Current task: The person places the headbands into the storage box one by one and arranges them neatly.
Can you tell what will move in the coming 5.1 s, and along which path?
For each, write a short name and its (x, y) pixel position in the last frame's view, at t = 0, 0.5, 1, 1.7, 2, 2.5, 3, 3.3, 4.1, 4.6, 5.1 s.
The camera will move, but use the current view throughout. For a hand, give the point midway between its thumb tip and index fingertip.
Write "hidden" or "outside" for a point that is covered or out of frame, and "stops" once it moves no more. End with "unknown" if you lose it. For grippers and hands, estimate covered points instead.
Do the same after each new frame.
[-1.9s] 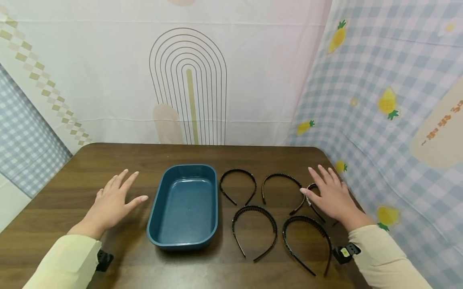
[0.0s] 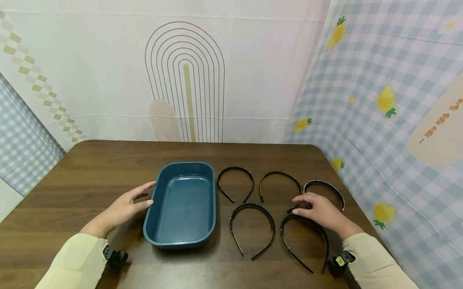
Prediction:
black toothed headband: (305, 240) (305, 240) (304, 240) (303, 239) (300, 232) (284, 219) (271, 208) (260, 203) (223, 189) (203, 185) (192, 185)
right hand: (294, 206) (294, 215) (295, 218) (298, 215) (296, 208) (285, 194) (273, 184) (265, 180) (230, 168) (212, 166) (201, 167)

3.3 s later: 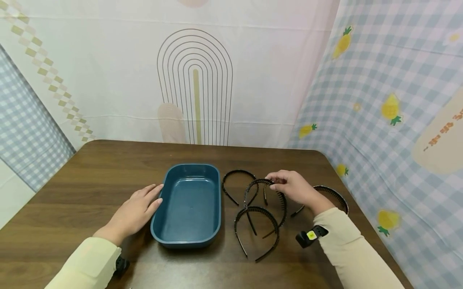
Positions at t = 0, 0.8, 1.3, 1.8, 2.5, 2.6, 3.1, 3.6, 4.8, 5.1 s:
black toothed headband: (265, 205) (229, 190) (209, 185) (198, 185) (190, 195) (190, 196) (189, 203) (190, 205) (192, 212) (193, 214)
right hand: (270, 183) (236, 170) (218, 167) (207, 168) (199, 176) (199, 177) (197, 182) (197, 185) stops

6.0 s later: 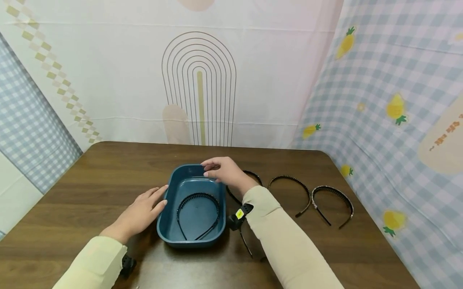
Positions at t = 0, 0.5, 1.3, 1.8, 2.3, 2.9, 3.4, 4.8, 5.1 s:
right hand: (205, 169) (215, 161) (231, 179) (237, 190) (246, 197) (256, 203) (261, 206) (265, 211) (265, 210)

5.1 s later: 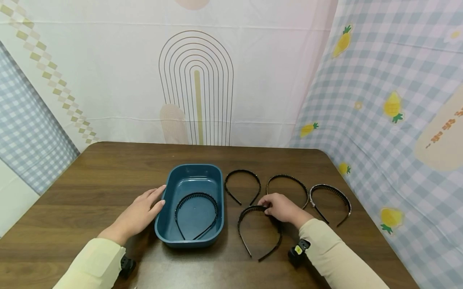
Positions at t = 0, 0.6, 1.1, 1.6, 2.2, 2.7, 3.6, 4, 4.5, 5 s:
black toothed headband: (260, 230) (263, 226) (261, 223) (256, 216) (249, 210) (241, 205) (224, 195) (216, 192) (207, 193) (198, 197)
right hand: (264, 209) (268, 206) (266, 203) (262, 196) (253, 190) (246, 185) (232, 175) (224, 173) (214, 171) (206, 175)

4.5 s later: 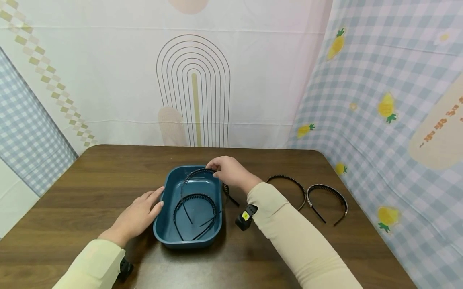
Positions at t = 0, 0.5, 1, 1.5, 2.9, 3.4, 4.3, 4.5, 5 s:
black toothed headband: (205, 193) (195, 198) (191, 204) (191, 209) (194, 214) stops
right hand: (212, 172) (203, 177) (198, 182) (197, 188) (198, 194) (198, 190) (212, 172) (220, 170) (238, 174)

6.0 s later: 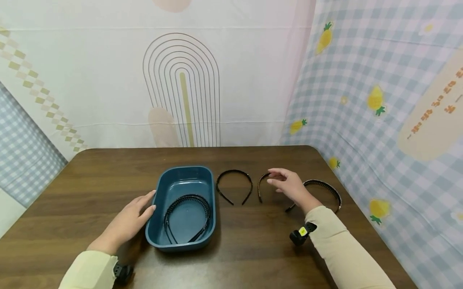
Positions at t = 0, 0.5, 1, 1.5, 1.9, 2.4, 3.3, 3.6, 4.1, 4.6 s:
right hand: (269, 175) (287, 174) (300, 174) (311, 175) (315, 177) (316, 178) (322, 183) (324, 184) stops

